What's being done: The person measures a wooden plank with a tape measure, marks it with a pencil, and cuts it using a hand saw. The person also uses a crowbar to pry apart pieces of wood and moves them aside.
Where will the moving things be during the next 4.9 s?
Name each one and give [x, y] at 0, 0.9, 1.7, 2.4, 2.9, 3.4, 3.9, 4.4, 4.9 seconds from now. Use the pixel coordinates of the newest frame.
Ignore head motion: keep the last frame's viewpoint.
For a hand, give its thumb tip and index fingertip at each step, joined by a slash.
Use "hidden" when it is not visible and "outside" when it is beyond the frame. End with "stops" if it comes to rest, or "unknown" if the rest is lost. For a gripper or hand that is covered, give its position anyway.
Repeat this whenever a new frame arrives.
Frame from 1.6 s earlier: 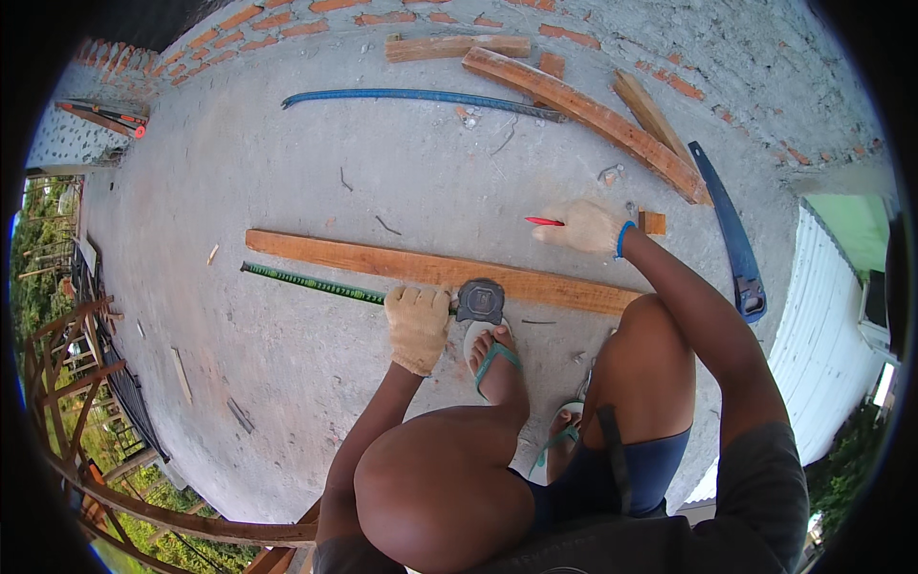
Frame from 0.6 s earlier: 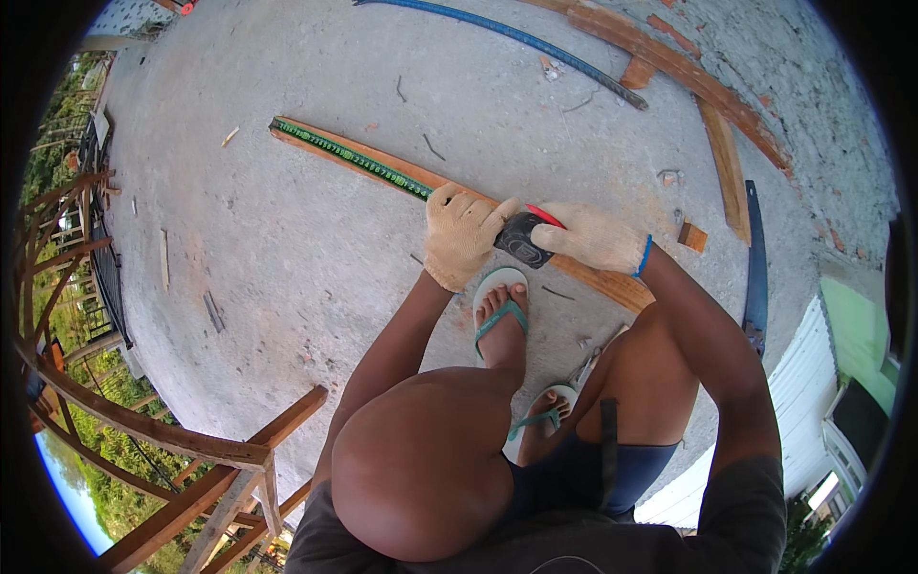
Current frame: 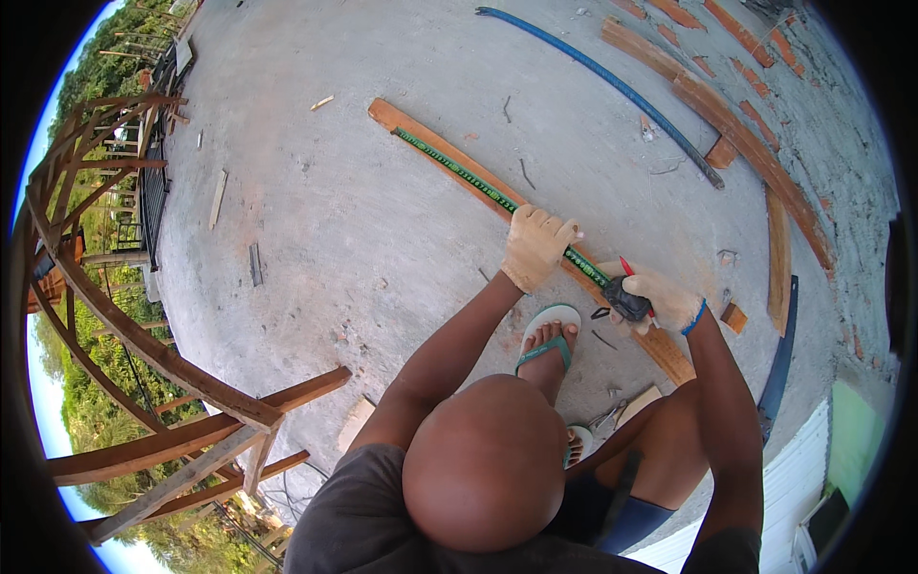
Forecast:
black tape measure with green blade: [627, 298] [637, 303] [569, 263] [569, 274] [575, 274] [670, 340] [697, 393] [717, 405] [718, 419]
red marking pen: [628, 268] [641, 279] [571, 232] [570, 244] [576, 246] [669, 313] [713, 384] [733, 395] [735, 420]
left hand: [572, 238]/[573, 228] [549, 250]/[538, 248] [488, 236]/[489, 228] [492, 266]/[493, 250] [521, 245]/[519, 220] [544, 254]/[548, 228] [533, 248]/[540, 230] [540, 254]/[541, 236] [509, 234]/[518, 213]
right hand: [635, 281]/[601, 278] [629, 300]/[624, 288] [559, 248]/[556, 252] [560, 257]/[555, 266] [568, 257]/[558, 259] [665, 327]/[656, 317] [699, 398]/[695, 379] [718, 404]/[715, 389] [721, 419]/[721, 411]

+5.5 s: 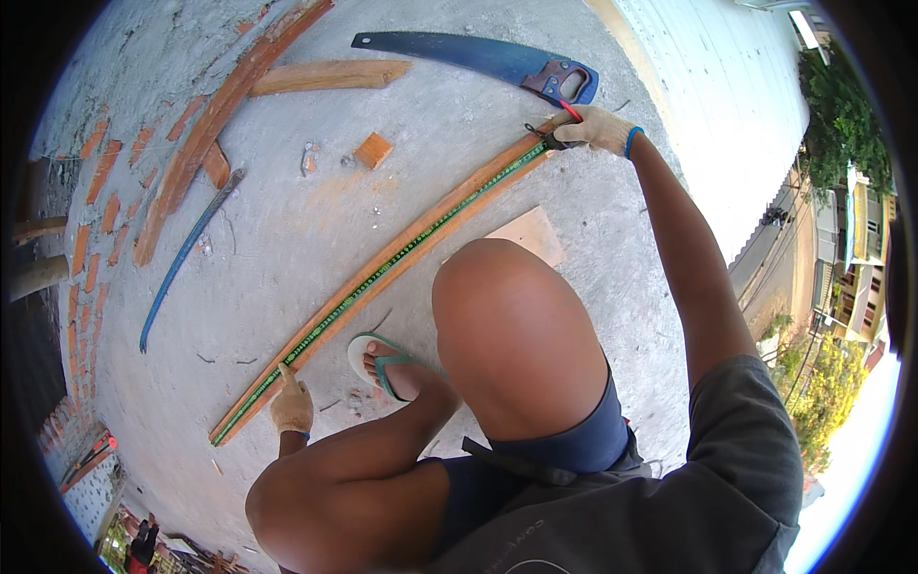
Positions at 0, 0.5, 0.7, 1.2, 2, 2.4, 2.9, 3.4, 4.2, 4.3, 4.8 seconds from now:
black tape measure with green blade: [561, 136] [564, 121] [563, 121] [559, 120] [580, 123] [576, 117] [572, 119] [579, 115] stops
red marking pen: [571, 110] [575, 95] [573, 95] [575, 93] [600, 99] [594, 95] [580, 87] [583, 114] [587, 159] stops
left hand: [300, 386]/[278, 364] [292, 385]/[276, 360] [293, 385]/[281, 369] [312, 299]/[310, 292] [530, 178]/[532, 147] [517, 171]/[528, 141] [514, 173]/[533, 144] stops
right hand: [559, 131]/[554, 124] [555, 117]/[571, 116] [555, 122]/[571, 120] [553, 120]/[563, 117] [575, 113]/[582, 111] [575, 105]/[577, 109] [572, 97]/[577, 85] [602, 105]/[610, 80] [561, 147]/[559, 148] [559, 149]/[559, 151] [554, 151]/[557, 149]

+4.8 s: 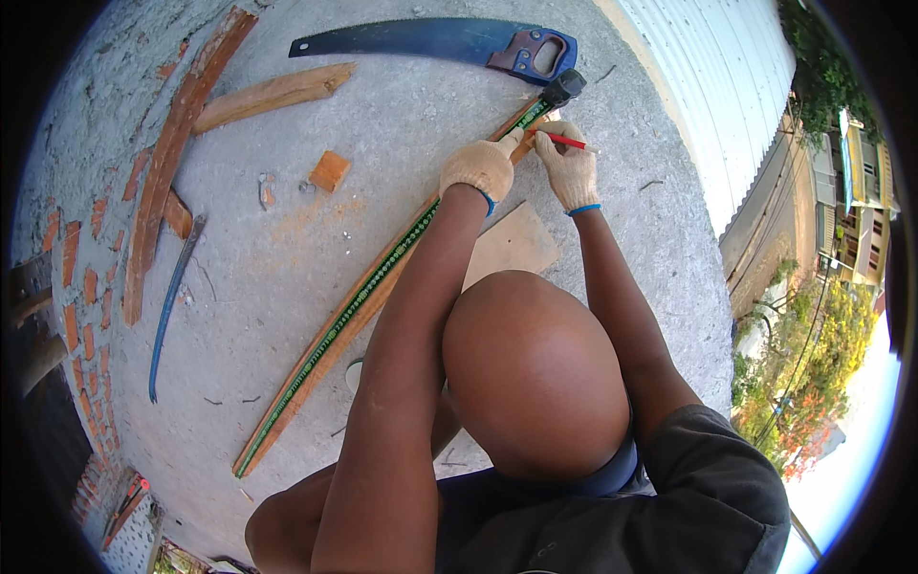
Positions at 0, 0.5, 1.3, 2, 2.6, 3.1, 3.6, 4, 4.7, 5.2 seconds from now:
black tape measure with green blade: [564, 88] [564, 88] [564, 88] [564, 88] [564, 88] [565, 88] [521, 152] [368, 245] [380, 210] [359, 152]
red marking pen: [567, 141] [563, 141] [561, 140] [568, 141] [563, 137] [592, 76] [533, 155] [382, 234] [401, 196] [386, 136]
right hand: [536, 134]/[539, 131] [535, 136]/[538, 132] [535, 135]/[536, 131] [541, 138]/[542, 135] [537, 134]/[539, 128] [575, 87]/[576, 77] [532, 160]/[529, 137] [379, 249]/[377, 222] [384, 222]/[381, 197] [360, 169]/[366, 139]

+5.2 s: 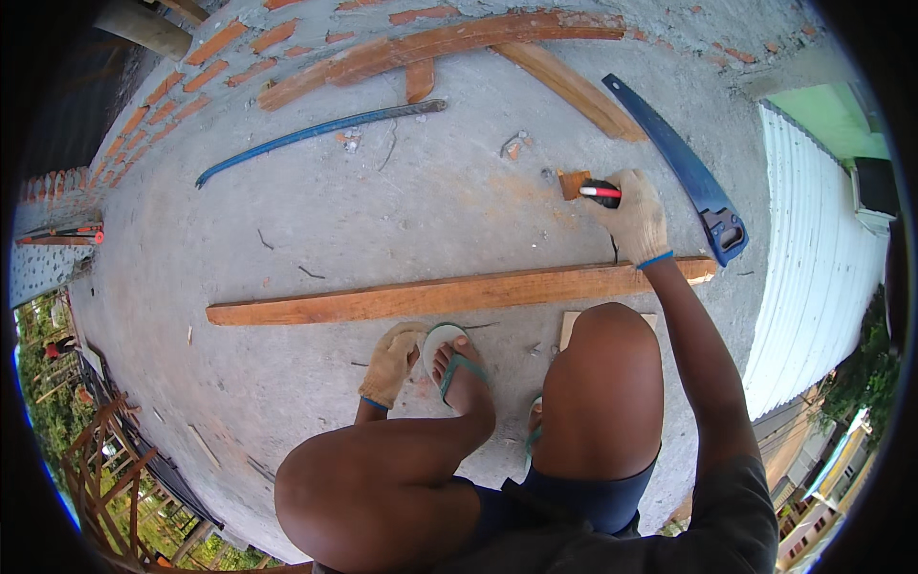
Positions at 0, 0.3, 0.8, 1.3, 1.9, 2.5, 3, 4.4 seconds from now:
black tape measure with green blade: [602, 192] [544, 97] [545, 109] stops
red marking pen: [601, 192] [531, 85] [483, 223] [448, 284] [465, 175] [467, 136] stops
long light wooden plank: [452, 294] [452, 294] [452, 294] [452, 294] [452, 294] [478, 289] [484, 291] [493, 320]
blue hand saw: [686, 165] [686, 165] [686, 165] [686, 165] [686, 165] [686, 165] [675, 168] [857, 407]
left hand: [414, 338]/[426, 334] [405, 340]/[405, 303] [431, 320]/[429, 293] [420, 336]/[416, 314] [413, 309]/[413, 278] [409, 314]/[399, 278] [421, 313]/[414, 279] [434, 397]/[407, 362]
right hand: [593, 202]/[613, 189] [530, 96]/[553, 91] [430, 261]/[456, 264] [419, 331]/[430, 323] [444, 206]/[468, 209] [629, 300]/[627, 257] [728, 229]/[736, 241] [813, 432]/[820, 427]

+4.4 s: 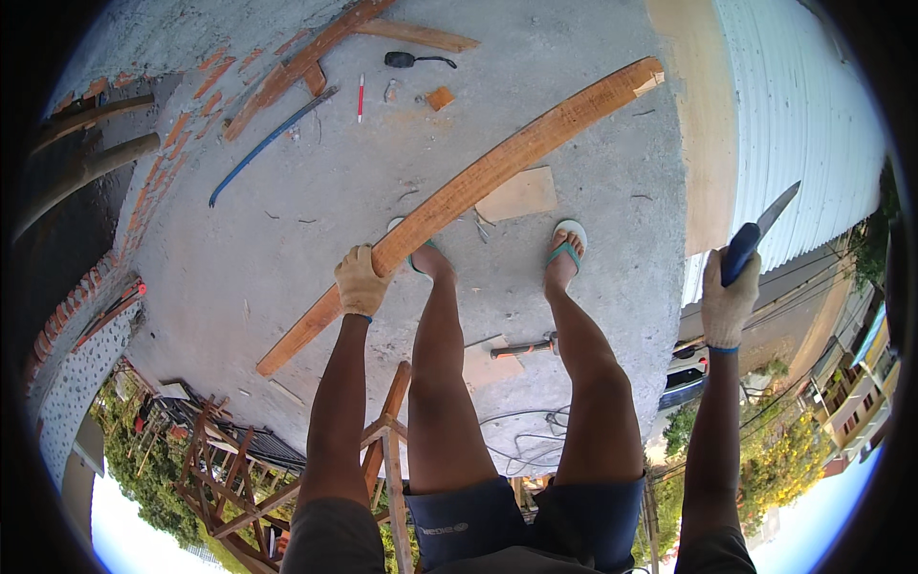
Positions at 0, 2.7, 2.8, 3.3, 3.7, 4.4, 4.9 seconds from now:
long light wooden plank: [448, 204] [386, 230] [383, 226] [384, 217] [390, 210] [408, 217] [398, 212]
blue hand saw: [757, 232] [566, 124] stops
dark reddish wooden beam: [316, 50] [422, 182] [426, 191] [423, 215] [423, 215] [413, 183] [413, 176]
thin beige rectangular board: [516, 194] [516, 194] [516, 194] [516, 194] [536, 189] [550, 181] [550, 181]
left hand: [393, 267]/[369, 250] [349, 305]/[329, 291] [343, 290]/[326, 276] [340, 268]/[328, 257] [392, 236]/[372, 209] [412, 224]/[393, 210] [399, 218]/[378, 207]
right hand: [716, 257]/[732, 253] [449, 241]/[472, 225] [447, 234]/[471, 220] [462, 223]/[478, 204] [492, 201]/[491, 184] [482, 221]/[473, 204] [474, 220]/[476, 198]

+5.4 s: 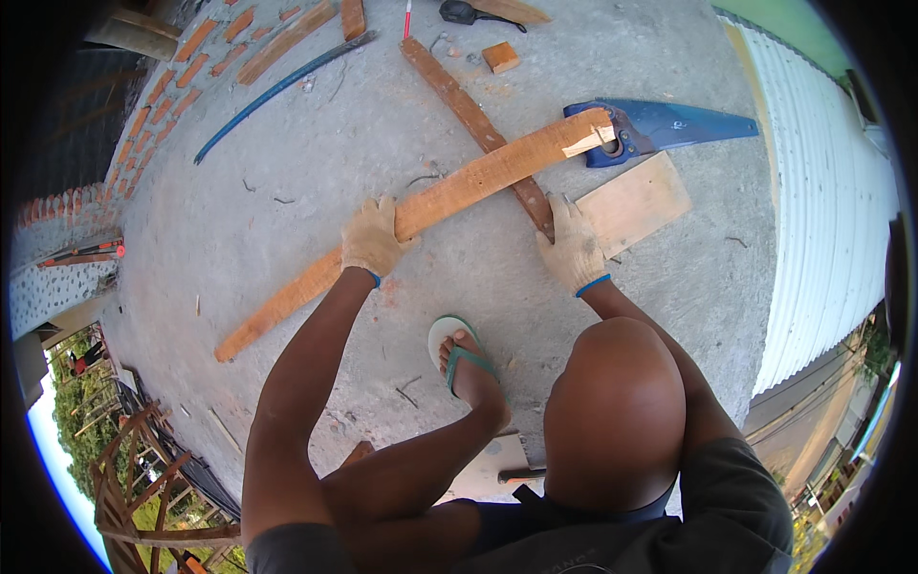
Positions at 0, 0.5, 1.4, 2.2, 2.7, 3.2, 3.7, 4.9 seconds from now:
long light wooden plank: [416, 215] [396, 229] [414, 210] [403, 224] [408, 236] [390, 222] [408, 209] [408, 209]
blue hand saw: [660, 126] [660, 126] [660, 126] [660, 126] [662, 131] [774, 152] [728, 158] [684, 193]
dark reddish wooden beam: [485, 135] [474, 146] [482, 157] [489, 165] stops
left hand: [415, 237]/[392, 209] [403, 248]/[378, 225] [454, 208]/[425, 178] [463, 210]/[428, 169] [467, 220]/[434, 191] [436, 184]/[410, 155] [385, 122]/[354, 126] [535, 372]/[500, 349]
right hand: [543, 234]/[553, 196] [544, 241]/[549, 204] [570, 263]/[582, 235] [724, 197]/[739, 189] [578, 164]/[597, 142] [750, 163]/[760, 169] [743, 250]/[746, 235] [711, 271]/[706, 286]

